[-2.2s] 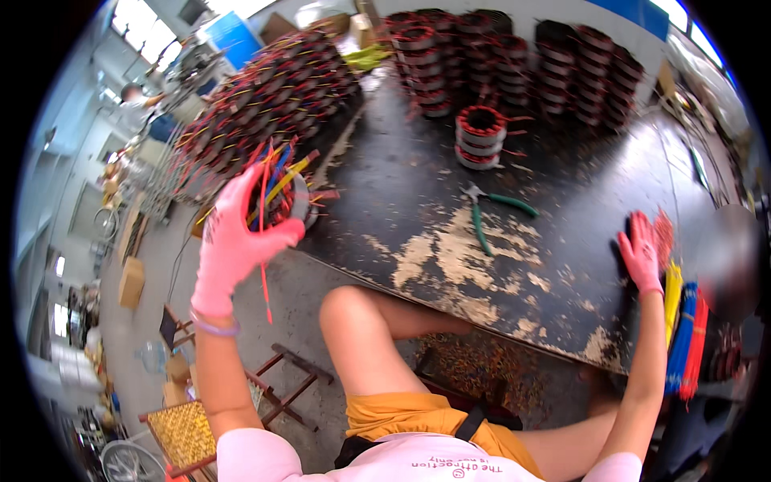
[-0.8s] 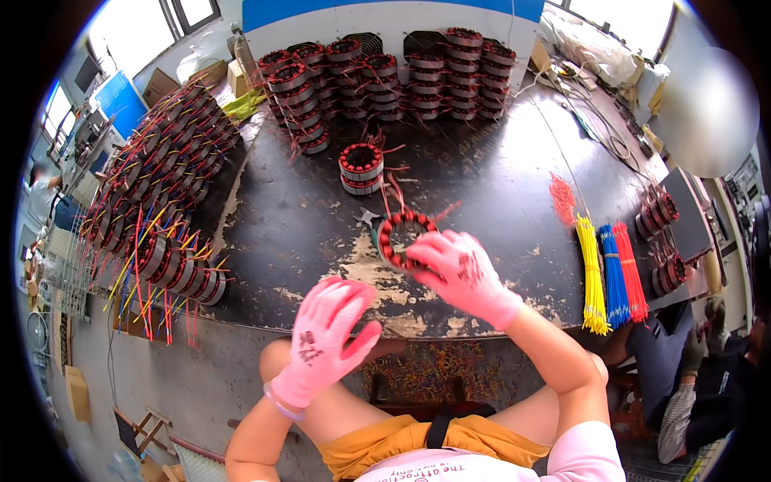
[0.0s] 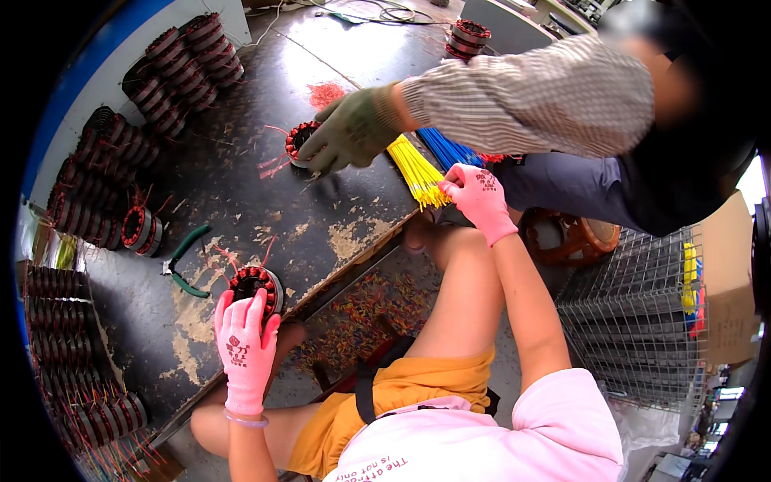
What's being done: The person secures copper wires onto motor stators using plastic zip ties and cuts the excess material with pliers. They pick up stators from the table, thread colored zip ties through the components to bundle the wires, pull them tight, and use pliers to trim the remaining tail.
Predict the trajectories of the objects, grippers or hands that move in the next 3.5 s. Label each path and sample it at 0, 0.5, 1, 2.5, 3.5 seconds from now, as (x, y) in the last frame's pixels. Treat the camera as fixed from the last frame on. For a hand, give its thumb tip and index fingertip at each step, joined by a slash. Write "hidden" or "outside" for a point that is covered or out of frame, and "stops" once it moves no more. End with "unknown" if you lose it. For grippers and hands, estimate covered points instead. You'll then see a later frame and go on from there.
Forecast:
wound stator with red coils: (255, 290) (253, 295) (239, 313) stops
yellow wire: (422, 175) (435, 158) (212, 346) (231, 332) (242, 329)
left hand: (271, 319)/(263, 292) (278, 317)/(264, 289) (255, 320)/(244, 302) (271, 292)/(267, 280) (284, 290)/(280, 284)
right hand: (439, 185)/(450, 188) (484, 189)/(489, 190) (286, 301)/(286, 289) (289, 277)/(282, 271) (296, 280)/(300, 295)

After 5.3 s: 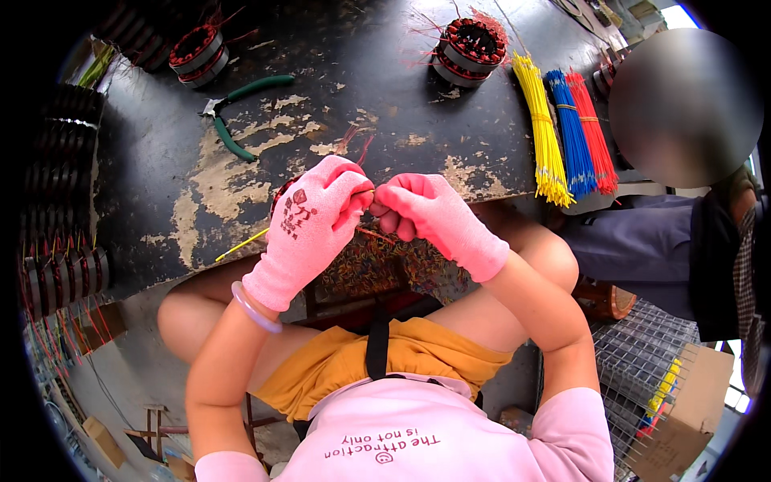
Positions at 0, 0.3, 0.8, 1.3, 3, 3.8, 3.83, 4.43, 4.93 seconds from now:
wound stator with red coils: (301, 206) (301, 206) (301, 206) (301, 206) (308, 220) (312, 221) stops
yellow wire: (279, 224) (279, 226) (278, 225) (279, 224) (292, 206) stops
blue wire: hidden hidden hidden hidden (564, 142) (467, 150) (414, 203) (274, 206) (283, 206)
left hand: (359, 200)/(361, 191) (358, 201)/(359, 191) (358, 202)/(361, 192) (358, 201)/(362, 193) (316, 184)/(324, 153) (376, 211)/(402, 178) (403, 227)/(441, 201) (322, 177)/(327, 151) (340, 193)/(341, 180)
right hand: (380, 193)/(378, 203) (385, 191)/(390, 186) (377, 201)/(378, 200) (381, 190)/(378, 209) (577, 171)/(580, 177) (562, 240)/(568, 233) (512, 258)/(521, 246) (338, 177)/(339, 177) (379, 179)/(373, 167)

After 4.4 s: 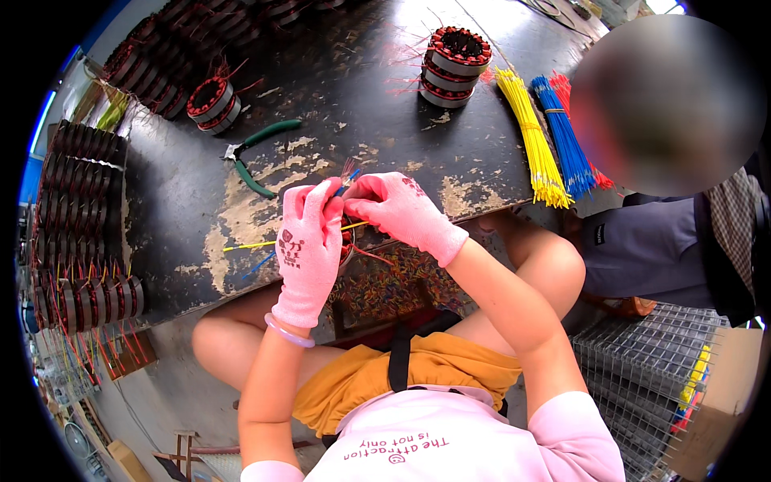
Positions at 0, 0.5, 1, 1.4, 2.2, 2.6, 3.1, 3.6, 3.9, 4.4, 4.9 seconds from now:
yellow wire: (289, 241) (289, 241) (289, 241) (289, 241) (289, 241) (289, 241) (289, 241) (289, 241) (289, 241) (289, 241) (315, 237)
blue wire: (295, 234) (304, 233) (306, 233) (309, 233) (305, 236) (305, 235) (308, 233) (309, 237) (311, 234) (311, 235) (297, 241)
left hand: (335, 206)/(336, 183) (352, 219)/(351, 208) (366, 223)/(360, 214) (368, 225)/(364, 215) (366, 229)/(365, 218) (363, 227)/(366, 218) (367, 228)/(368, 216) (361, 232)/(365, 224) (366, 229)/(367, 219) (367, 231)/(368, 221) (329, 226)/(336, 205)
right hand: (349, 205)/(351, 206) (383, 204)/(377, 194) (378, 199)/(373, 198) (389, 228)/(381, 196) (379, 214)/(389, 209) (389, 220)/(387, 232) (385, 215)/(392, 196) (436, 243)/(458, 237) (383, 228)/(391, 224) (391, 229)/(399, 218) (370, 224)/(386, 223)

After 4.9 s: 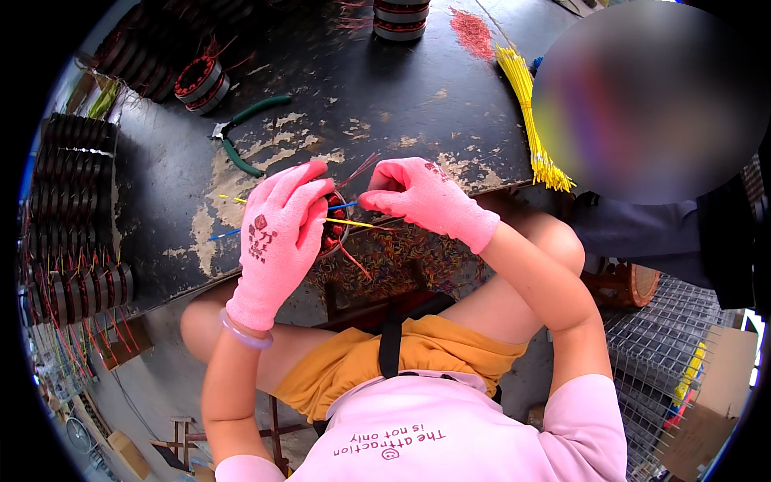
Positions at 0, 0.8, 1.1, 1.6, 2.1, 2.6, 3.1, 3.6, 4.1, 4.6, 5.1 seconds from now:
red wire: hidden (587, 115) (612, 125) (277, 205) (291, 211) (283, 214) (298, 211) stops
right hand: (362, 202)/(380, 202) (604, 156)/(610, 156) (636, 170)/(638, 174) (380, 179)/(382, 177) (374, 189)/(372, 181) (369, 181)/(364, 174) (378, 202)/(372, 168) (383, 201)/(382, 186) (379, 196)/(379, 173) (384, 192)/(382, 191) (375, 195)/(375, 216)

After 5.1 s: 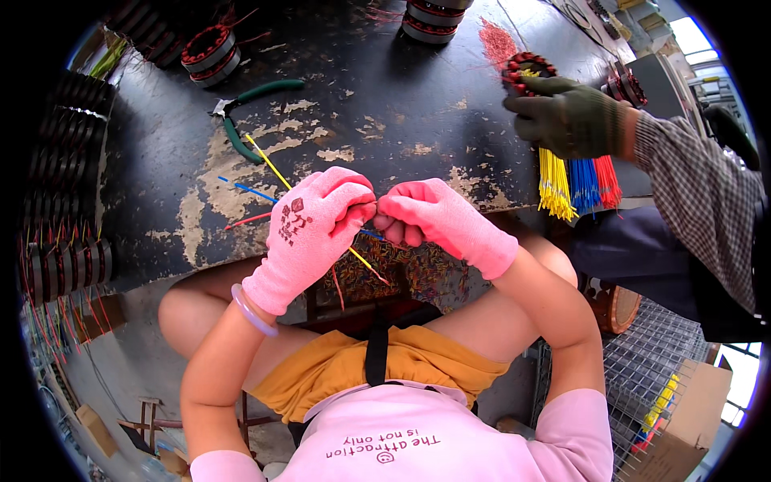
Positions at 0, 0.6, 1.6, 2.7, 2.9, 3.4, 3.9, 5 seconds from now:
wound stator with red coils: hidden hidden hidden hidden hidden hidden (297, 238) (238, 225)
yellow wire: (313, 212) (313, 212) (313, 212) (313, 212) (313, 212) (313, 212) (297, 215) (244, 209)
blue wire: (299, 207) (299, 207) (299, 207) (299, 207) (299, 207) (299, 207) (291, 210) (248, 207)
red wire: (300, 208) (295, 213) (295, 212) (290, 210) (293, 209) (291, 208) (277, 216) (236, 219)
green-handled cutting pliers: (241, 113) (241, 113) (241, 113) (241, 113) (241, 113) (241, 113) (241, 113) (348, 110)
left hand: (364, 211)/(363, 200) (352, 216)/(355, 203) (352, 213)/(357, 201) (356, 209)/(352, 202) (355, 210)/(352, 199) (353, 209)/(352, 195) (304, 276)/(315, 185) (274, 252)/(255, 176)
right hand: (381, 201)/(376, 222) (445, 178)/(443, 198) (374, 196)/(374, 218) (382, 209)/(378, 198) (394, 190)/(392, 175) (372, 196)/(374, 185) (352, 208)/(362, 206) (379, 92)/(351, 136)

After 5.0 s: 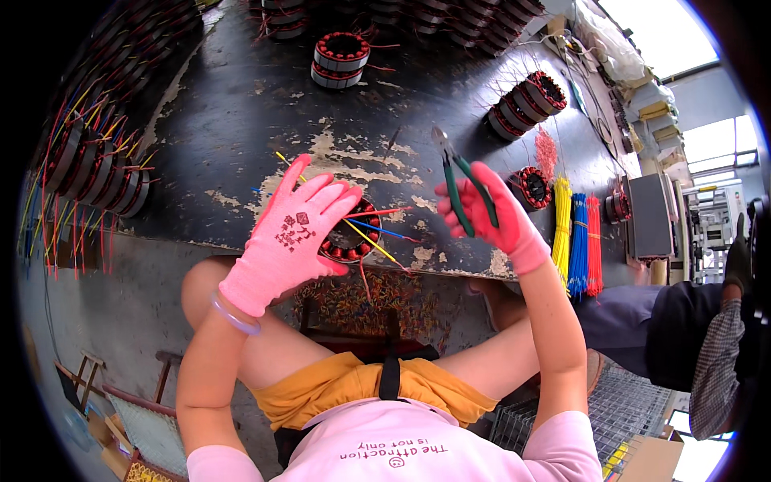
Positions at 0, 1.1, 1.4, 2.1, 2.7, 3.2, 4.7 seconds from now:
wound stator with red coils: (348, 229) (351, 215) (349, 214) (347, 214) (342, 209) (340, 205) (119, 229)
yellow wire: (340, 216) (340, 202) (337, 203) (331, 206) (318, 212) (316, 211) (104, 226)
blue wire: (331, 214) (329, 204) (328, 202) (323, 211) (320, 216) (320, 217) (104, 210)
red wire: (323, 221) (325, 210) (325, 208) (326, 218) (327, 235) (326, 234) (94, 251)
green-handled cutting pliers: (459, 176) (457, 245) (448, 251) (450, 250) (453, 244) (428, 243) (304, 129)
left hand: (345, 263)/(361, 192) (342, 249)/(356, 176) (337, 248)/(362, 179) (349, 246)/(354, 174) (362, 240)/(333, 174) (363, 230)/(324, 176) (157, 273)/(87, 168)
right hand: (477, 169)/(442, 193) (456, 244)/(433, 259) (447, 254)/(426, 270) (448, 253)/(427, 269) (449, 237)/(422, 256) (428, 233)/(400, 257) (431, 121)/(446, 100)

